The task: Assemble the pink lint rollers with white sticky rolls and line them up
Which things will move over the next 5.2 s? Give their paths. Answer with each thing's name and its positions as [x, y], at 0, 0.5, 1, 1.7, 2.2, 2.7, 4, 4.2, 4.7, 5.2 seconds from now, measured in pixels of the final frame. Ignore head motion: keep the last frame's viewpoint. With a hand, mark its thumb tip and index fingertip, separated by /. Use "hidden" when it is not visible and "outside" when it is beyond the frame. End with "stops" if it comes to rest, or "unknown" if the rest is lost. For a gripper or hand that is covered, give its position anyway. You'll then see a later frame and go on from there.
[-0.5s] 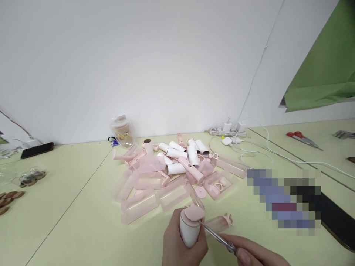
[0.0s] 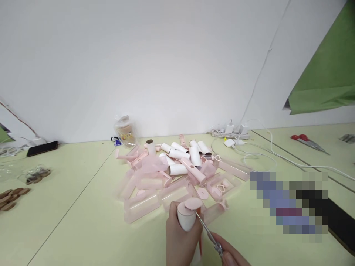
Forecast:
white sticky roll: [186, 219] [193, 231] [190, 182] [174, 157] [176, 158] [174, 156] [178, 141] [176, 138] [181, 144] hidden
pink lint roller housing: [196, 214] [205, 227] [203, 181] [205, 151] [209, 160] [206, 163] [192, 154] [186, 151] hidden hidden
slim metal prying tool: hidden [218, 223] [213, 188] [214, 156] [220, 167] [218, 169] hidden hidden hidden hidden
left hand: [199, 213]/[191, 215] [201, 211]/[195, 209] [196, 164]/[192, 164] [170, 141]/[172, 147] [178, 141]/[181, 146] [177, 139]/[180, 145] [183, 133]/[178, 130] [180, 129]/[174, 126] [186, 145]/[179, 137] [203, 156]/[199, 160]

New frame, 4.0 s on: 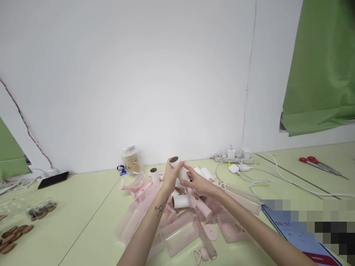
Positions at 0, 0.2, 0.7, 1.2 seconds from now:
left hand: [183, 162]/[178, 159] [180, 158]/[175, 156] [188, 174]/[181, 165] [206, 185]/[202, 190]
right hand: [179, 179]/[179, 165] [182, 186]/[180, 175] outside/[205, 260] [240, 214]/[244, 221]

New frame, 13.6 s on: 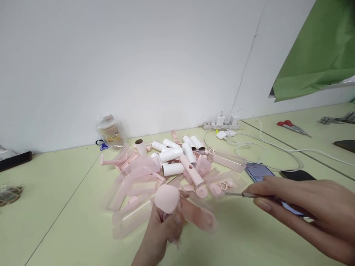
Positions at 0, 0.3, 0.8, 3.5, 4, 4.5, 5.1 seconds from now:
slim metal prying tool: [250, 195] [217, 194] [173, 143] hidden hidden hidden hidden
pink lint roller housing: [184, 207] [184, 190] [157, 146] hidden hidden hidden hidden
translucent pink handle with heart loop: [171, 228] [183, 229] [160, 189] hidden hidden [150, 185] [151, 191]
white charging cable: [286, 150] [286, 150] [286, 150] [286, 150] [286, 150] [303, 149] [276, 146]
left hand: [180, 213]/[187, 202] [173, 180]/[181, 186] [140, 166]/[140, 164] unknown
right hand: [256, 200]/[243, 194] [201, 213]/[199, 190] [167, 147]/[170, 148] unknown

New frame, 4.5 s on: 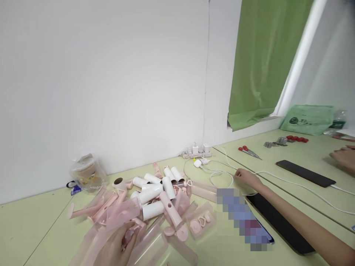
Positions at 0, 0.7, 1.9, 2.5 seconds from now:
translucent pink handle with heart loop: [129, 236] [130, 244] [131, 244] [135, 231]
white charging cable: [258, 174] [238, 174] hidden [234, 183]
left hand: [134, 231]/[135, 228] [131, 239]/[133, 236] [133, 241]/[133, 237] [132, 231]/[132, 231]
right hand: [231, 171]/[232, 171] [222, 191]/[216, 188] unknown

